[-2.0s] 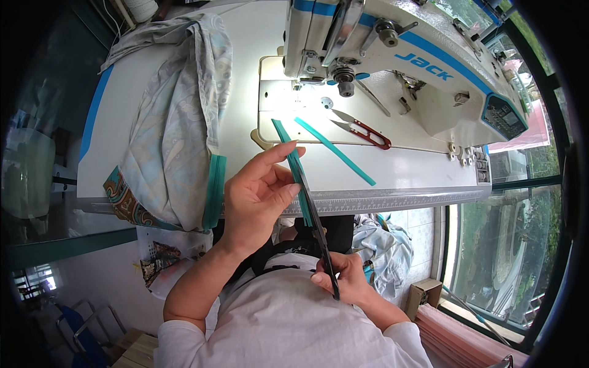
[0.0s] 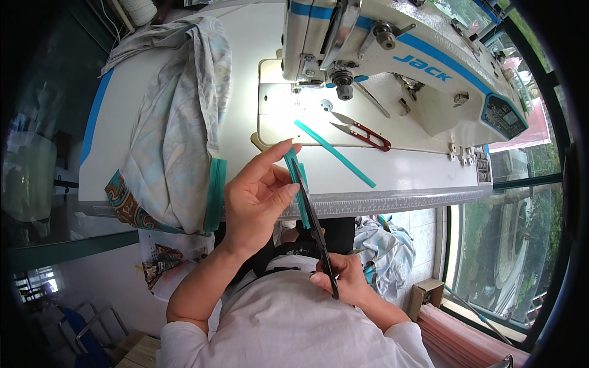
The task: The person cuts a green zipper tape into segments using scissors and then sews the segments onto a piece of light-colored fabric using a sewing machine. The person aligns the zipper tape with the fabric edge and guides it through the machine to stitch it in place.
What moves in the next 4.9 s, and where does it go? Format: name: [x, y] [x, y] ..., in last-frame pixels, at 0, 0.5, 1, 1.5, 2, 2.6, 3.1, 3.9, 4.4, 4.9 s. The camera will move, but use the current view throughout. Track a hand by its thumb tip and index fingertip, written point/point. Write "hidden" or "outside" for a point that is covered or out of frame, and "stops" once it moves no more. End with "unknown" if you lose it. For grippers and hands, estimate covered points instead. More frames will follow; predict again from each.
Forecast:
large black scissors: [318, 235] [318, 231] [312, 216] [301, 202] [349, 208] [401, 100] [397, 95] [392, 86] stops
light gray garment with patterned cuff: [175, 132] [175, 132] [175, 132] [175, 132] [175, 132] [175, 104] [187, 86] [195, 91] [200, 82] [213, 70]
green zipper tape piece: [296, 182] [299, 182] [286, 161] [270, 149] [222, 67] [271, 36] stops
thin curled green tape strip: [305, 178] [304, 179] [303, 180] [300, 175] [277, 164] [277, 164] [277, 164] [296, 151] [307, 143] [307, 148]
left hand: [296, 191]/[289, 142] [299, 191]/[290, 140] [289, 173]/[275, 119] [270, 153]/[251, 102] [211, 47]/[214, 30] [217, 172]/[216, 149] [210, 148]/[212, 115] [228, 145]/[242, 125] [237, 134]/[263, 124] [254, 127]/[279, 120]
right hand: [307, 278]/[321, 277] [305, 273]/[320, 274] [299, 258]/[314, 260] [291, 243]/[305, 250] [343, 256]/[346, 261] [393, 118]/[404, 120] [371, 103]/[373, 93] [261, 156]/[255, 130] [310, 146]/[311, 128] [303, 149]/[302, 131]

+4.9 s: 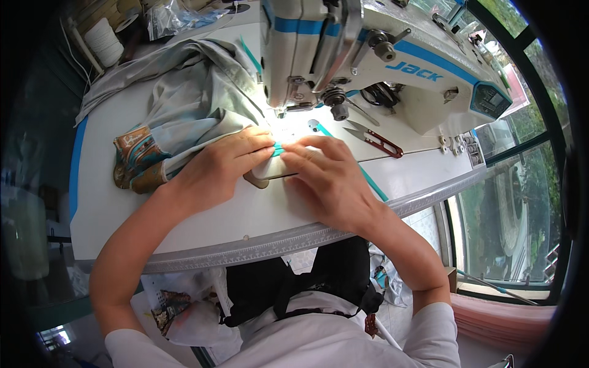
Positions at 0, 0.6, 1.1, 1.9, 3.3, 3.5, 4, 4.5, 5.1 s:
thin curled green tape strip: [303, 174] [304, 181] [304, 181] [297, 150] [290, 188] [292, 186] [292, 182] stops
metal tweezers: [363, 112] [363, 112] [363, 112] [363, 112] [342, 130] [313, 133] [311, 129] stops
red thread snips: [377, 141] [369, 134] [394, 143] stops
left hand: [244, 161]/[269, 149] [250, 166]/[272, 149] [250, 161]/[273, 147] [258, 172]/[285, 151] [256, 177]/[285, 153] [258, 176]/[287, 152] [258, 170]/[285, 147] [264, 166]/[283, 141] [265, 164]/[284, 141]
right hand: [300, 176]/[296, 157] [363, 152]/[366, 146] [346, 164]/[353, 156] [324, 179]/[315, 162] [341, 133]/[335, 123] [323, 136]/[324, 133] [318, 135]/[322, 127] [317, 135]/[322, 123] [325, 133]/[329, 132]

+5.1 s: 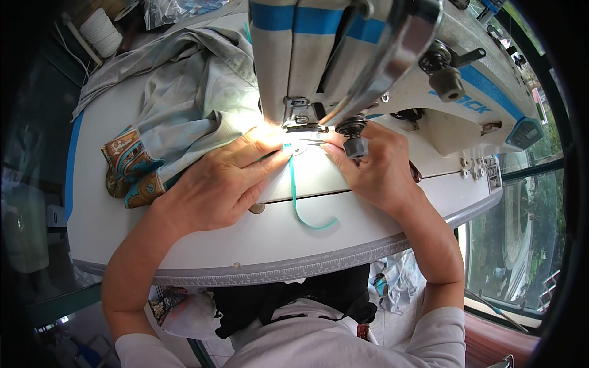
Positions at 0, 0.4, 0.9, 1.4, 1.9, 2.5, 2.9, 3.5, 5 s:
thin curled green tape strip: [294, 202] [295, 200] [294, 199] [294, 196] [297, 205] [299, 208] [300, 207] [301, 208] [314, 170]
metal tweezers: [318, 141] [323, 141] [336, 184] [321, 238] [321, 238] [322, 240] [324, 238] [325, 234] [348, 214]
left hand: [262, 181]/[285, 155] [264, 179]/[287, 156] [266, 175]/[287, 151] [267, 174]/[285, 149] [264, 171]/[279, 152] [265, 177]/[288, 153] [265, 176]/[288, 153] [266, 172]/[287, 150] [263, 167]/[279, 149]
right hand: [335, 148]/[339, 148] [335, 149]/[337, 144] [323, 167]/[332, 163] [317, 204]/[302, 197] [314, 205]/[302, 198] [318, 207]/[303, 197] [315, 210]/[303, 197] [316, 207]/[302, 194] [322, 177]/[325, 170]

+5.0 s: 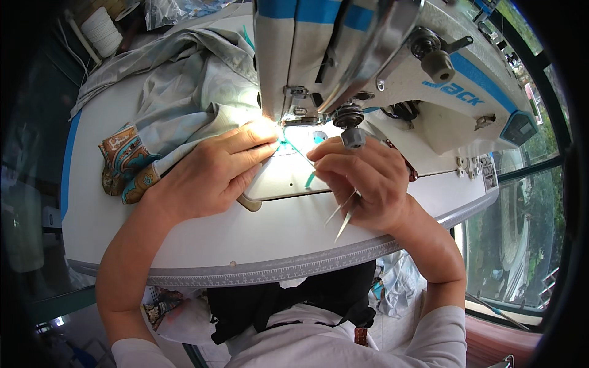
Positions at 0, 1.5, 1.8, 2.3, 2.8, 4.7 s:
thin curled green tape strip: [311, 167] [289, 164] stops
metal tweezers: [346, 210] [314, 227] [315, 226] [314, 226] [328, 222] [312, 225]
left hand: [260, 165]/[276, 148] [265, 174]/[286, 154] [266, 172]/[287, 153] [257, 141]/[265, 129] [266, 114]/[276, 103] [269, 185]/[283, 147]
right hand: [319, 174]/[322, 167] [300, 199]/[298, 190] [299, 199]/[297, 189] [303, 198]/[298, 190] [306, 194]/[303, 189] [296, 198]/[296, 189]

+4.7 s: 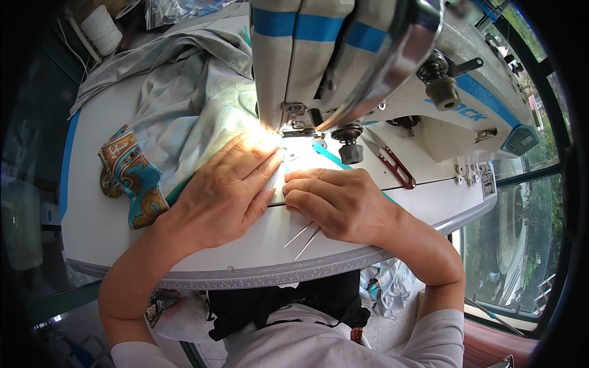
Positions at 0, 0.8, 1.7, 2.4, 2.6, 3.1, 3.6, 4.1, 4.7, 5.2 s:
thin curled green tape strip: [285, 168] [285, 168] [284, 166] [284, 162] [285, 161] [284, 160] [284, 157] stops
metal tweezers: [308, 232] [308, 228] [308, 229] [308, 225] [306, 223] [304, 223] [304, 220] [304, 214] [303, 216] [307, 217]
left hand: [267, 190]/[281, 154] [268, 190]/[281, 151] [263, 199]/[275, 151] [263, 196]/[270, 149] [259, 194]/[273, 145] [257, 178]/[271, 146] [256, 168]/[270, 149] [255, 167]/[273, 144] [254, 164]/[264, 144] [252, 164]/[268, 142]
right hand: [293, 204]/[293, 196] [302, 205]/[292, 191] [302, 205]/[292, 191] [296, 198]/[295, 190] [302, 200]/[293, 186] [299, 199]/[293, 186] [299, 198]/[294, 185] [302, 193]/[298, 184] [296, 193]/[295, 183] [298, 194]/[293, 181]

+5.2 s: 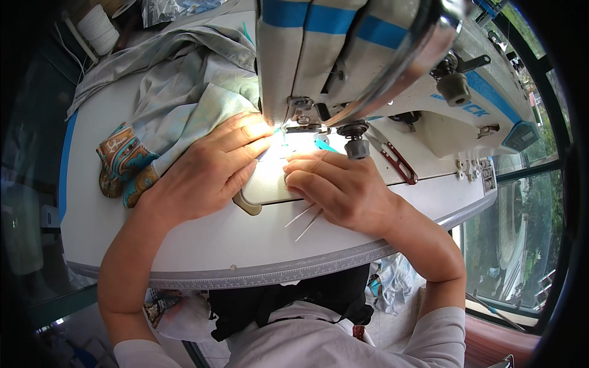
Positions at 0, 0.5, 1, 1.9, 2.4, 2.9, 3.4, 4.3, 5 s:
large black scissors: [405, 118] [405, 118] [405, 118] [405, 118] [412, 124] [417, 130] [358, 268] [284, 266] [270, 239]
light gray garment with patterned cuff: [186, 106] [184, 105] [181, 104] [183, 104] [165, 120] [149, 143] [148, 152] [131, 170] [134, 171]
thin curled green tape strip: [285, 151] [285, 151] [283, 151] [300, 184] [253, 151] [246, 170] [246, 174] [195, 237] [197, 235]
metal tweezers: [310, 214] [306, 210] [306, 207] [424, 159] [425, 173] [425, 173] [425, 173] [425, 173] hidden
left hand: [253, 161]/[270, 138] [254, 158]/[267, 137] [249, 156]/[261, 135] [252, 152]/[259, 119] [202, 196]/[216, 161] [208, 213]/[219, 185] [233, 228]/[232, 183] [202, 274]/[202, 241] [192, 284]/[197, 256]
right hand: [301, 191]/[296, 178] [302, 188]/[297, 179] [301, 185]/[297, 175] [425, 166]/[425, 150] [397, 101]/[403, 91] [416, 123]/[412, 104] [383, 316]/[377, 264] [346, 318]/[325, 254] [346, 278]/[317, 228]

